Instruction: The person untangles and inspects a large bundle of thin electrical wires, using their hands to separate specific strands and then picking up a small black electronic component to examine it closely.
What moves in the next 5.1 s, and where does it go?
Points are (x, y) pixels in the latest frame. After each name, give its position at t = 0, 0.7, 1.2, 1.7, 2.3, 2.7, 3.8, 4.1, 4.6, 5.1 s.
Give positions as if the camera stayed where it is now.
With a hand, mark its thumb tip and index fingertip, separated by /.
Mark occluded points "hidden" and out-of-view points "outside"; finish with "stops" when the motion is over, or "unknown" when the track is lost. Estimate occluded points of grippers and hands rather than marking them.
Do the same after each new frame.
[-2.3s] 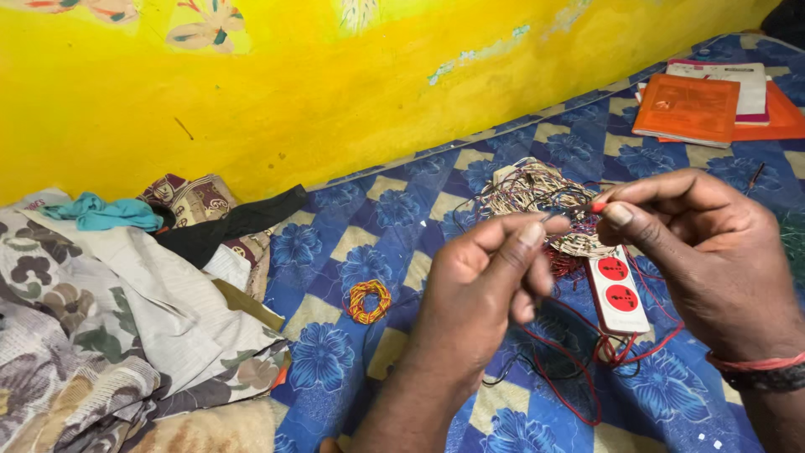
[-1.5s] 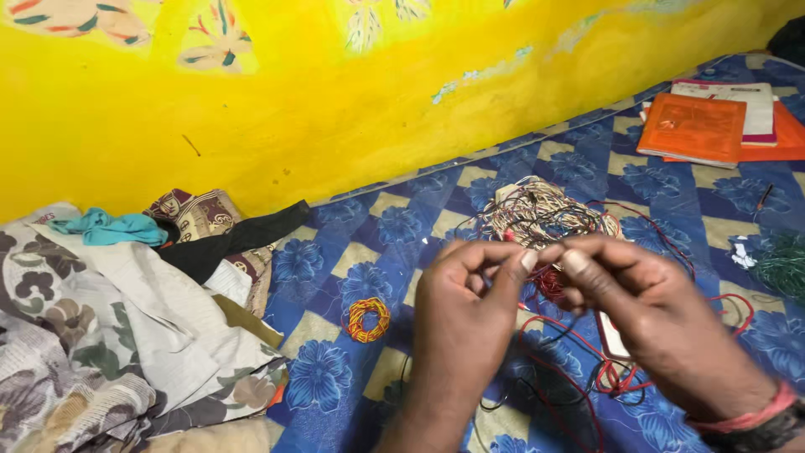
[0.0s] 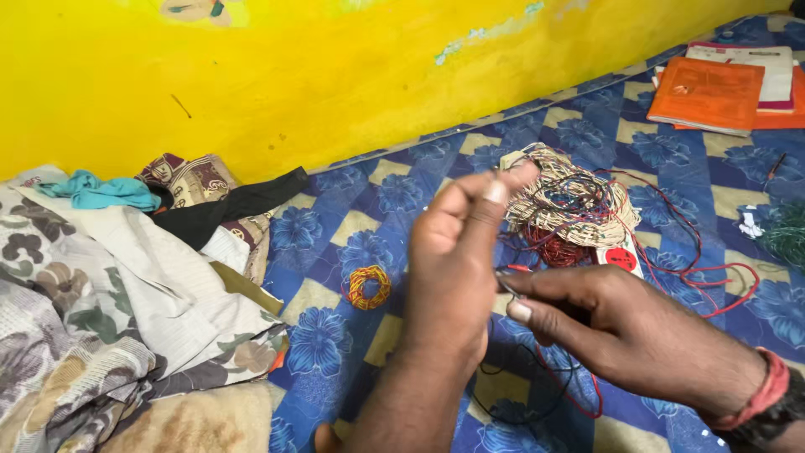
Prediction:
black cable with red plugs: (506, 279) (571, 243) (584, 235) (531, 240) (513, 260) (563, 273) (519, 235) (495, 228) (561, 248) (581, 246)
left hand: (496, 185)/(518, 178) (558, 244)/(579, 259) (563, 240)/(597, 251) (500, 202)/(532, 190) (508, 209)/(525, 215) (555, 250)/(570, 268) (483, 191)/(510, 190) (451, 188)/(475, 185) (548, 242)/(566, 255) (574, 250)/(600, 271)
right hand: (528, 322)/(507, 292) (603, 236)/(584, 227) (622, 202)/(603, 196) (576, 249)/(562, 244) (569, 295)/(552, 282) (583, 277)/(586, 267) (566, 260)/(553, 270) (543, 313)/(519, 297) (579, 266)/(579, 258) (617, 219)/(602, 214)

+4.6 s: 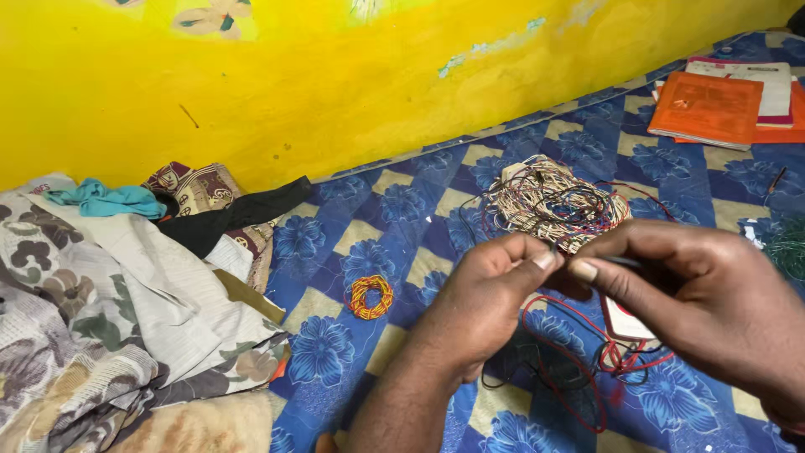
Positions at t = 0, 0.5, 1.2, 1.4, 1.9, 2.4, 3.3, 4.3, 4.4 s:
black cable with red plugs: (562, 260) (583, 259) (524, 253) (513, 245) (537, 263) (577, 258) (586, 266) (588, 285) (589, 288)
left hand: (549, 254)/(567, 267) (575, 263)/(602, 284) (494, 212)/(527, 207) (477, 203)/(499, 203) (527, 227)/(549, 246) (564, 263)/(585, 287) (566, 264)/(578, 281) (577, 267)/(575, 245) (576, 272)/(583, 226)
right hand: (580, 279)/(580, 270) (619, 232)/(603, 227) (575, 279)/(554, 270) (551, 303)/(537, 292) (567, 303)/(551, 292) (600, 260)/(592, 250) (593, 244)/(581, 236) (602, 234)/(582, 246) (602, 235)/(580, 247)

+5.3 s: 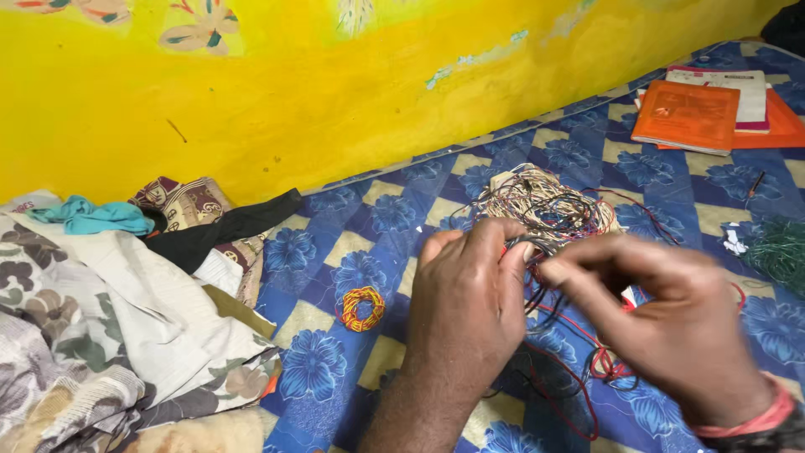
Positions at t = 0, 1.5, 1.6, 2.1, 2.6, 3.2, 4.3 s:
black cable with red plugs: (541, 271) (560, 271) (563, 275) (572, 286) (573, 297) (559, 291) (536, 274)
left hand: (525, 249)/(519, 236) (546, 262)/(538, 246) (555, 265)/(550, 248) (574, 268)/(572, 256) (566, 259)/(575, 247) (554, 253)/(550, 248) (528, 254)/(527, 248)
right hand: (559, 277)/(557, 264) (582, 254)/(575, 244) (585, 253)/(575, 239) (602, 242)/(588, 236) (581, 274)/(553, 270) (559, 267)/(544, 252) (529, 286)/(539, 237)

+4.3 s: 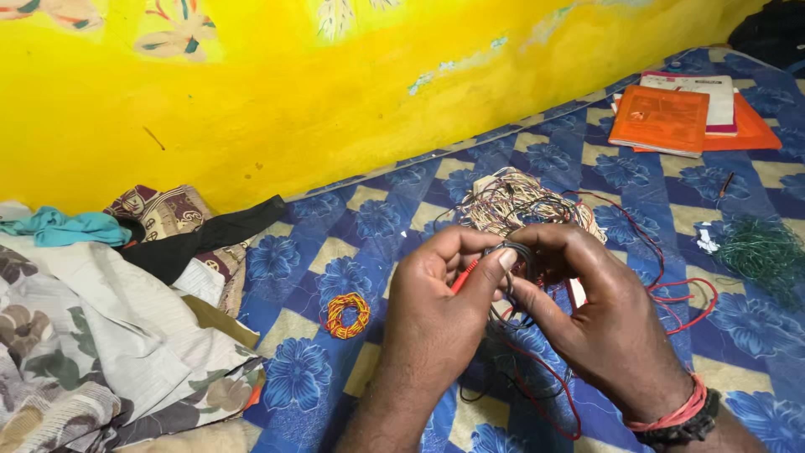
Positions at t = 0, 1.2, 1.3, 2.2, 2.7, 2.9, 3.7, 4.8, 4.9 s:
black cable with red plugs: (516, 277) (526, 297) (529, 297) (524, 308) (527, 303) (523, 298) (529, 293) (522, 290) (519, 287)
left hand: (508, 257)/(507, 251) (506, 257)/(506, 250) (508, 258)/(508, 249) (539, 286)/(538, 263) (537, 268)/(533, 259) (525, 257)/(530, 245) (520, 259)/(519, 246) (512, 251)/(496, 253) (502, 249)/(493, 249)
right hand: (510, 289)/(519, 239) (544, 264)/(536, 244) (549, 260)/(541, 244) (565, 252)/(539, 253) (570, 259)/(547, 260) (567, 264)/(541, 266) (558, 266)/(535, 263) (553, 256)/(524, 253) (553, 253)/(526, 251)

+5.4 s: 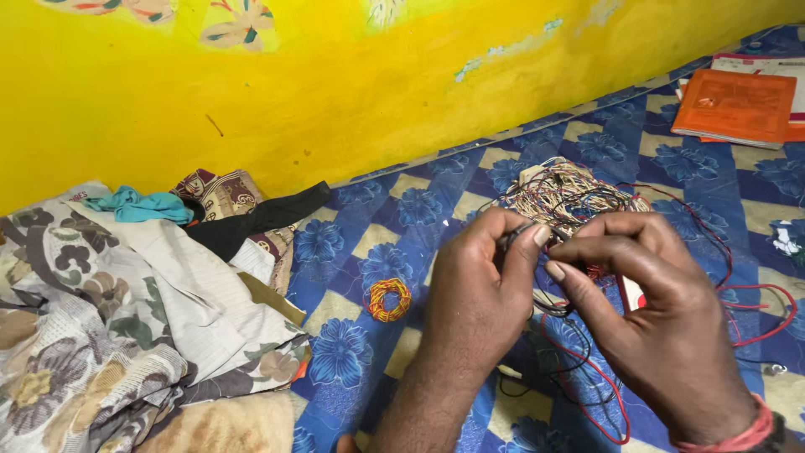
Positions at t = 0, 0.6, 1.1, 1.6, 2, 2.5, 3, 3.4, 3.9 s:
black cable with red plugs: (543, 271) (556, 268) (560, 279) (581, 286) (572, 277) (570, 280) (566, 286) (561, 290) (559, 309)
left hand: (541, 232)/(533, 243) (551, 242)/(555, 236) (557, 254)/(554, 243) (575, 258)/(575, 242) (562, 248)/(564, 237) (555, 245)/(564, 235) (551, 248)/(564, 244) (552, 254)/(561, 252) (552, 262)/(561, 261)
right hand: (558, 280)/(560, 252) (575, 269)/(562, 267) (618, 245)/(603, 243) (598, 251)/(573, 243) (604, 252)/(575, 241) (596, 281)/(588, 234) (588, 286)/(569, 246) (561, 299)/(561, 250) (569, 294)/(557, 263)

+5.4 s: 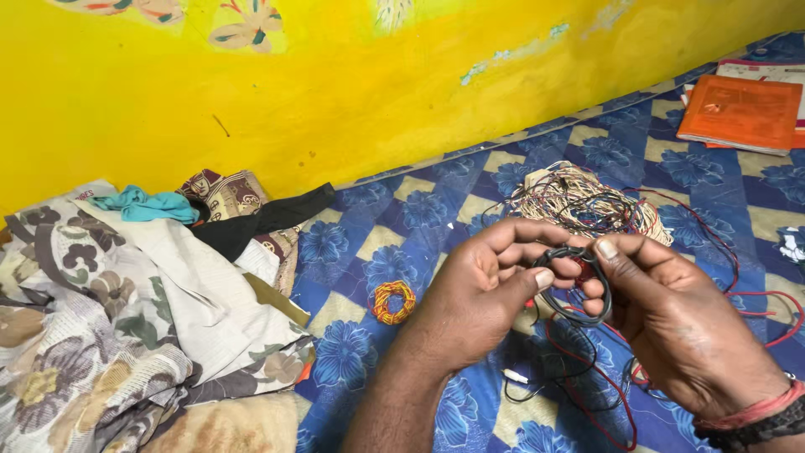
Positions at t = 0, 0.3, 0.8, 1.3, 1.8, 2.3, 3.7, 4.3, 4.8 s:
black cable with red plugs: (574, 284) (554, 273) (562, 267) (527, 269) (515, 267) (431, 318) (398, 346) (399, 346) (387, 363)
left hand: (549, 276)/(568, 236) (532, 259)/(542, 219) (540, 257)/(536, 263) (500, 250)/(510, 259) (488, 250)/(493, 254) (416, 304)/(417, 303) (378, 326)/(367, 323) (382, 321)/(372, 317) (479, 316)/(472, 317)
right hand: (611, 254)/(590, 253) (583, 273)/(566, 252) (603, 257)/(590, 247) (572, 260)/(557, 251) (559, 258)/(540, 246) (452, 306)/(449, 303) (411, 332)/(414, 340) (426, 334)/(431, 331) (513, 365)/(515, 349)

